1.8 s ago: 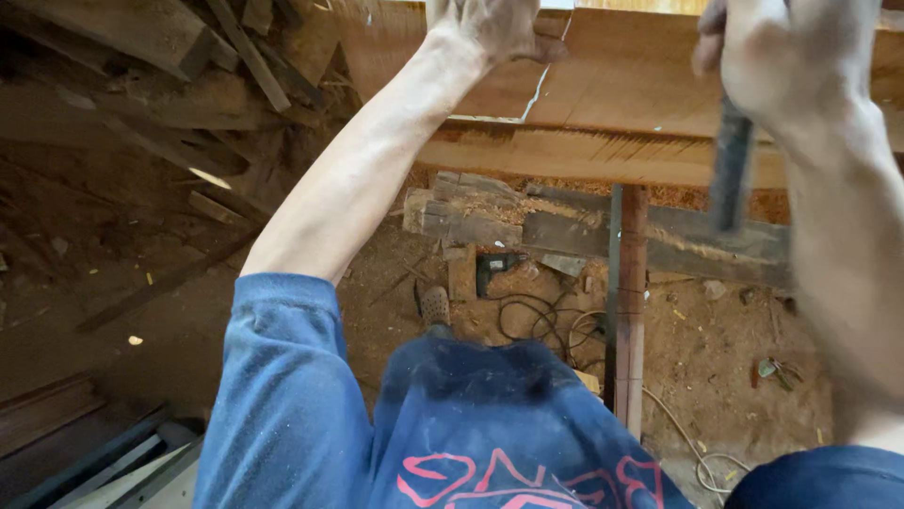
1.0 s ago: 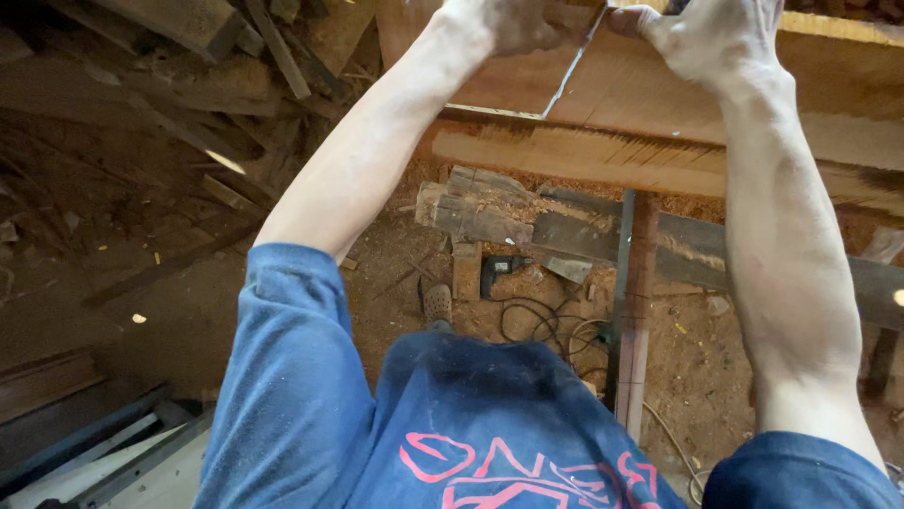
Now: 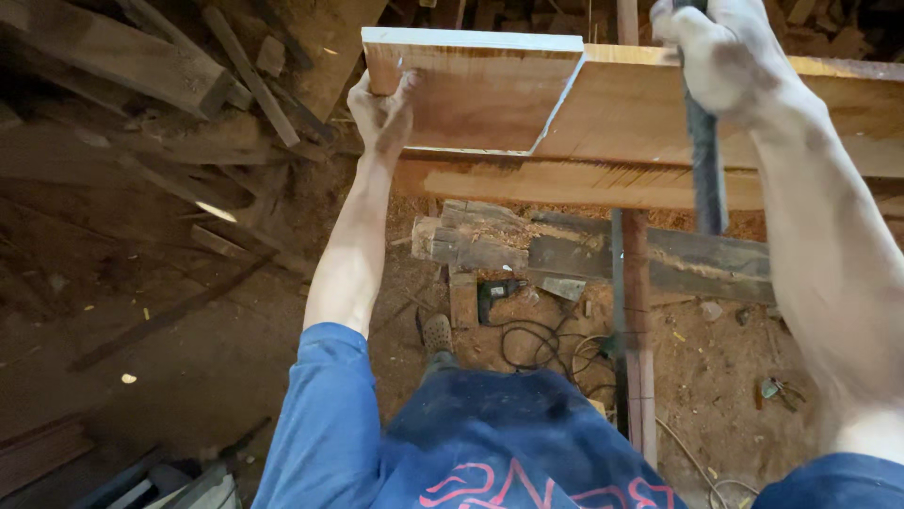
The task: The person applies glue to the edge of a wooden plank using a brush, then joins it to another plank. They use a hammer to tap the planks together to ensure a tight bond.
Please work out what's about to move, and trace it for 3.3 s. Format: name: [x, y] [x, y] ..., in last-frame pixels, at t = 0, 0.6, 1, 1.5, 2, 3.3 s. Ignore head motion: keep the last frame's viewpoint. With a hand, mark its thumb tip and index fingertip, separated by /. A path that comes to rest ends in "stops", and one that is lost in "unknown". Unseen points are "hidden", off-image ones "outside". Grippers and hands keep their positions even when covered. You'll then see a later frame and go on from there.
claw hammer with dark handle: [699, 92] [721, 128] [679, 109] [664, 124] [651, 107] [677, 128]
short wooden board piece: [470, 91] [479, 100] [482, 93] [487, 107] [487, 104] [496, 103]
left hand: [415, 71]/[406, 65] [422, 75]/[411, 66] [423, 68]/[410, 64] [423, 82]/[410, 64] [428, 86]/[414, 74] [434, 82]/[421, 68]
right hand: [652, 2]/[658, 30] [653, 67]/[649, 56] [661, 48]/[653, 37] [630, 52]/[622, 43] [623, 50]/[614, 40] [604, 59]/[598, 51]

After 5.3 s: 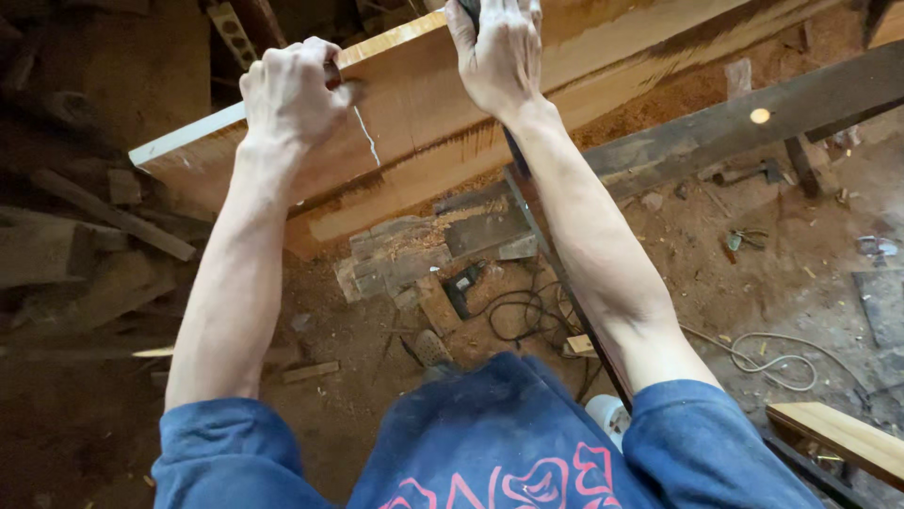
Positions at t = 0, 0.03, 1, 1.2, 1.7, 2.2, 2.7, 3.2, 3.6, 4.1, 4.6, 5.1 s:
claw hammer with dark handle: [487, 57] [491, 54] [555, 131] [572, 160] [602, 253] [599, 284] [495, 296] [408, 286] [455, 228] [424, 269] [435, 280] [428, 227]
short wooden board piece: [247, 163] [249, 163] [242, 235] [260, 271] [340, 292] [356, 305] [353, 298] [377, 298] stops
long joined wooden plank panel: [565, 78] [569, 76] [488, 140] [503, 164] [539, 183] [497, 205] [507, 199] stops
left hand: [361, 92]/[330, 54] [364, 91]/[333, 58] [364, 190]/[355, 176] [370, 222]/[369, 211] [424, 301]/[421, 284] [429, 317]/[426, 305] [357, 291]/[335, 281] [314, 261]/[325, 285] stops
right hand: [452, 6]/outside [454, 9]/outside [596, 82]/[609, 93] [587, 109]/[614, 105] [588, 237]/[600, 239] [576, 259]/[576, 263] [482, 288]/[477, 275] [397, 271]/[399, 253] [417, 248]/[419, 230] [415, 253]/[416, 247] [430, 278]/[431, 281] [428, 232]/[425, 223]

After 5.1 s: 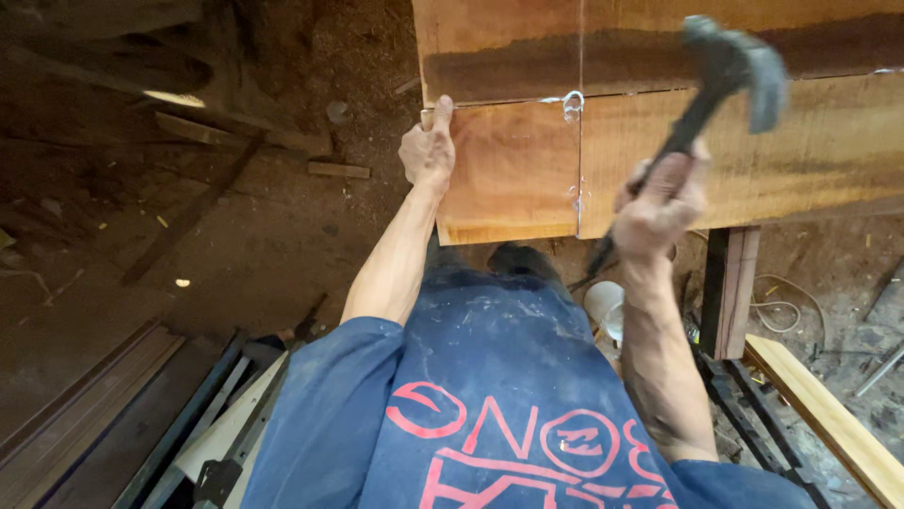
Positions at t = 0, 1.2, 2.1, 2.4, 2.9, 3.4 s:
claw hammer with dark handle: [675, 148] [654, 236] [542, 120] [483, 85] [542, 175] [732, 304]
short wooden board piece: [506, 171] [521, 176] [512, 164] [513, 167] [511, 173] [534, 223]
left hand: [445, 96]/[441, 128] [468, 104]/[458, 129] [491, 186]/[464, 163] [490, 189]/[469, 175] [493, 205]/[468, 180] [559, 208]/[544, 177]
right hand: [675, 159]/[667, 138] [663, 220]/[661, 211] [506, 126]/[507, 101] [446, 123]/[412, 122] [534, 179]/[535, 152] [717, 306]/[748, 292]

